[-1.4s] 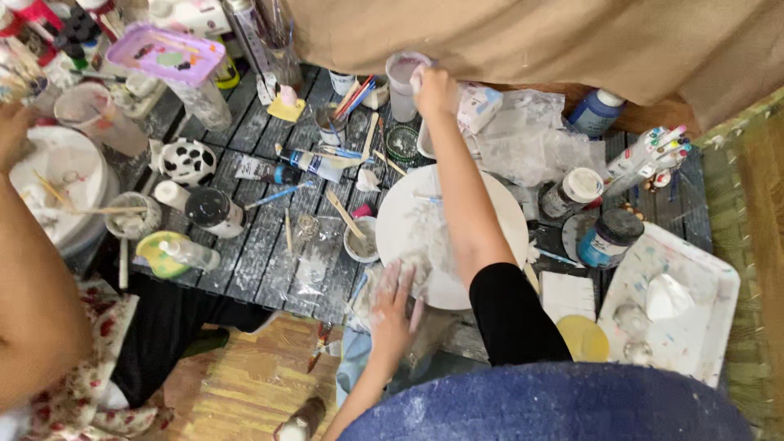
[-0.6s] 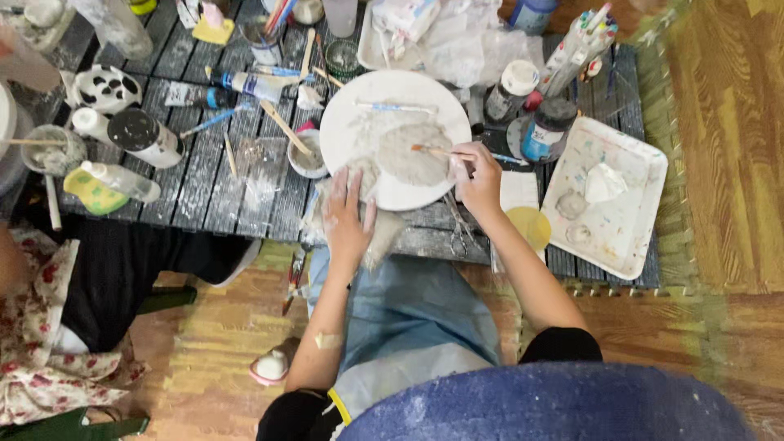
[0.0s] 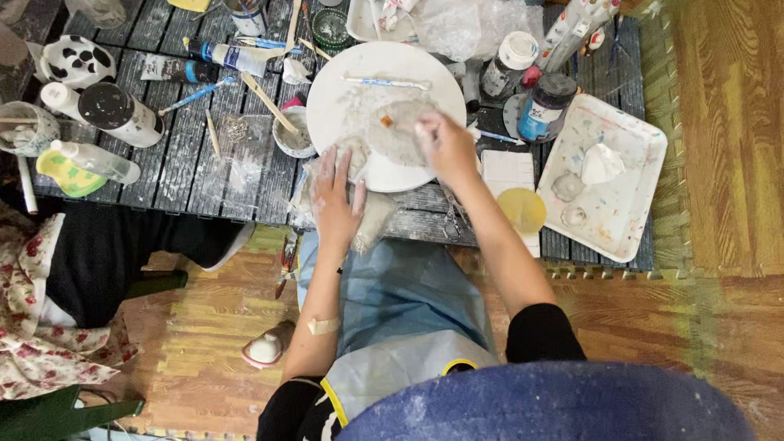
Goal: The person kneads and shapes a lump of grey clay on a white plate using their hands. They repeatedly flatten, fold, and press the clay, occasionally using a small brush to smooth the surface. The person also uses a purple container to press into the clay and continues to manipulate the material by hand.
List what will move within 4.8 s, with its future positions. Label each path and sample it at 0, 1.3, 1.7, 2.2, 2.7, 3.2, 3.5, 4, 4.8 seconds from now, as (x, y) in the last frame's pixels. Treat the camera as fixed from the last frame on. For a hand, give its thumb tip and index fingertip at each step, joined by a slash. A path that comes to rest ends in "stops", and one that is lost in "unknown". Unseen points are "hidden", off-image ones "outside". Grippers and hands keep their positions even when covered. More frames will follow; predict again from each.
flat wooden brush with orange bristles: (410, 125) (440, 140) (445, 121) (442, 111) (435, 118) (422, 103) (446, 96) (447, 99) (439, 138)
right hand: (423, 131)/(427, 117) (452, 140)/(452, 136) (458, 109)/(456, 107) (459, 118)/(452, 121) (455, 109)/(447, 113) (443, 92)/(439, 94) (465, 78)/(456, 86) (459, 78)/(460, 77) (459, 132)/(454, 133)

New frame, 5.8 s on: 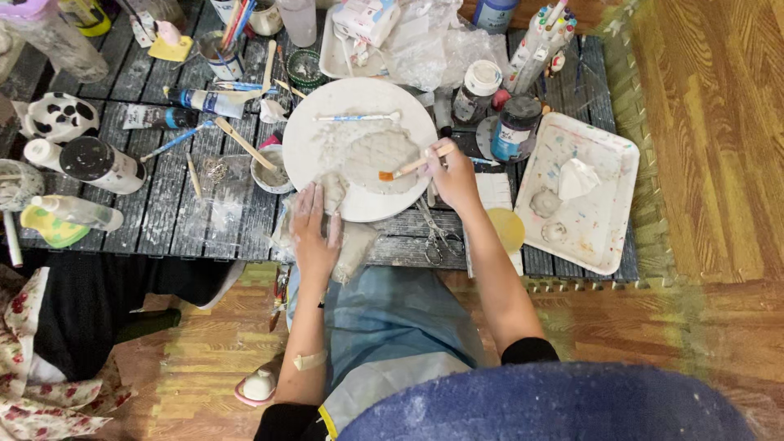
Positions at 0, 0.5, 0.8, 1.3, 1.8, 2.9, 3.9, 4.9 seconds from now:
flat wooden brush with orange bristles: (414, 164) (424, 135) (428, 113) (272, 80) (272, 112) stops
small lump of grey clay: (330, 189) (331, 189) (332, 190) (328, 189) (325, 186) (426, 199) (384, 203) (374, 214)
left hand: (337, 216)/(319, 187) (339, 217)/(319, 187) (339, 217)/(318, 188) (336, 218)/(315, 187) (335, 213)/(316, 183) (428, 216)/(416, 200) (352, 190)/(374, 163) (378, 231)/(369, 213)
right hand: (437, 149)/(436, 150) (437, 126)/(441, 126) (452, 104)/(452, 103) (288, 81)/(271, 74) (260, 67)/(262, 47) (446, 158)/(432, 178) (426, 169)/(399, 202) (392, 174)/(384, 196)

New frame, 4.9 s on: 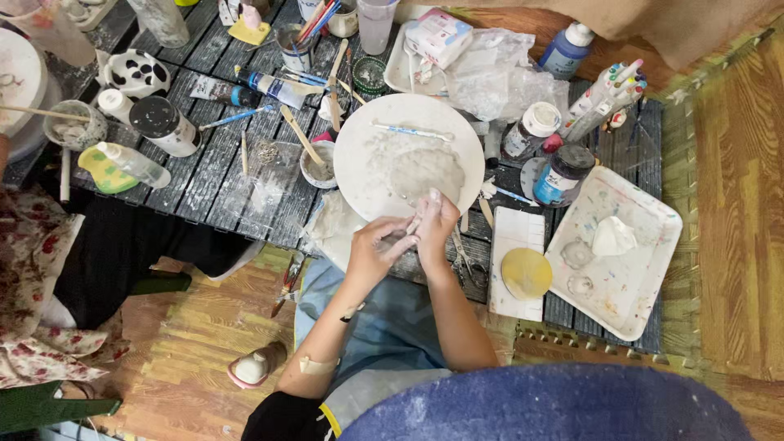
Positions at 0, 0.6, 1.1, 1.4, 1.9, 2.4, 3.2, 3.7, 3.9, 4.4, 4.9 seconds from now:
small lump of grey clay: (413, 224) (437, 237) (415, 182) (410, 171) hidden hidden hidden hidden hidden hidden hidden
left hand: (415, 241)/(410, 222) (435, 244)/(431, 235) (421, 193)/(418, 186) (416, 183)/(403, 162) (408, 181)/(403, 168) (398, 194)/(402, 168) (399, 171)/(406, 160) (412, 167)/(420, 155) (411, 167)/(423, 156) (414, 175)/(417, 149) (411, 182)/(412, 165)
right hand: (438, 191)/(425, 210) (458, 196)/(444, 224) (423, 143)/(425, 141) (425, 130)/(434, 127) (417, 167)/(423, 153) (422, 188)/(421, 164) (419, 194)/(418, 174) (418, 183)/(419, 177) (424, 188)/(424, 182) (432, 200)/(425, 184) (426, 179)/(422, 162)

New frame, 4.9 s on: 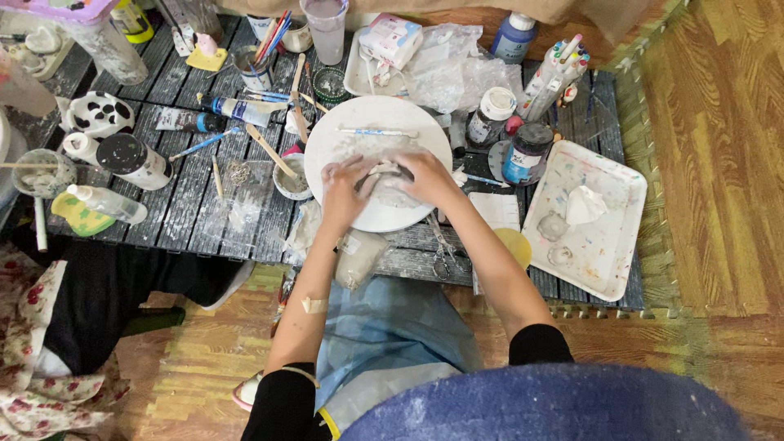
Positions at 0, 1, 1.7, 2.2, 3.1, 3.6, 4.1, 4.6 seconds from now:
left hand: (379, 179)/(377, 162) (366, 156)/(360, 149) (376, 196)/(377, 169) (374, 203)/(373, 183) (399, 148)/(402, 128) (392, 145)/(388, 131) (365, 164)/(378, 151) (388, 200)/(373, 170)
right hand: (393, 174)/(387, 159) (443, 144)/(432, 140) (412, 166)/(387, 153) (419, 155)/(388, 149) (428, 165)/(427, 149) (430, 172)/(430, 156) (422, 179)/(429, 151) (423, 164)/(428, 148)

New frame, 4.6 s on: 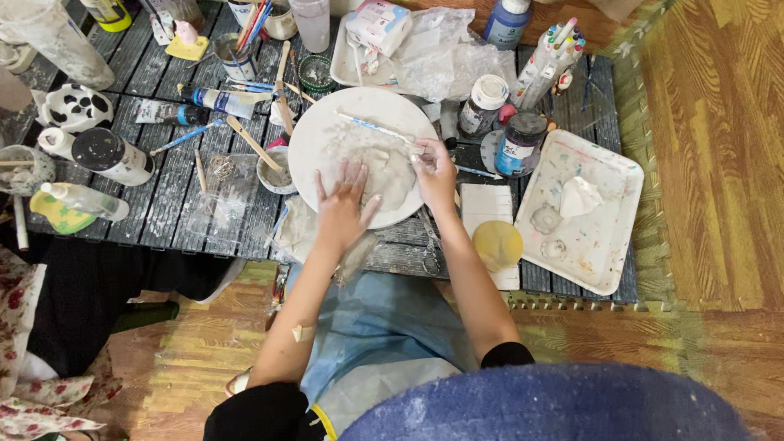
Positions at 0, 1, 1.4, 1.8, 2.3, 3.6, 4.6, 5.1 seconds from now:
left hand: (378, 199)/(362, 167) (397, 192)/(390, 153) (355, 200)/(358, 167) (348, 230)/(348, 211) (374, 218)/(368, 205) (361, 216)/(354, 203) (383, 212)/(371, 194) (396, 155)/(386, 125)
right hand: (414, 160)/(418, 144) (415, 162)/(420, 146) (419, 162)/(420, 144) (401, 200)/(394, 183) (383, 212)/(377, 197) (385, 201)/(389, 194) (407, 200)/(406, 187) (425, 178)/(429, 154)

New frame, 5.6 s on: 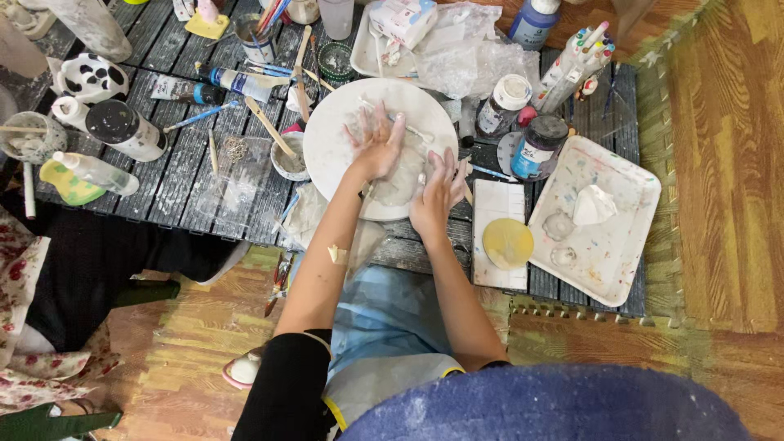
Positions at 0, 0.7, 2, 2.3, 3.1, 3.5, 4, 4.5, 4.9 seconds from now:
plastic packet of grey clay: (328, 230) (328, 230) (304, 220) (292, 222) (302, 226) stops
small pinch of grey clay: hidden hidden hidden (232, 215) (389, 225) (397, 228) (394, 232) (404, 203) (396, 192)
left hand: (403, 143)/(402, 111) (280, 210)/(264, 189) (266, 200)/(270, 199) (225, 205)/(241, 206) (387, 231)/(387, 217) (395, 233)/(392, 217) (392, 243)/(392, 225) (396, 209)/(394, 199) (390, 204)/(390, 187)
right hand: (421, 181)/(432, 153) (375, 202)/(378, 178) (312, 238)/(307, 231) (303, 241)/(298, 232) (394, 227)/(391, 215) (399, 227)/(395, 212) (398, 244)/(398, 225) (408, 205)/(406, 194) (405, 196)/(406, 184)

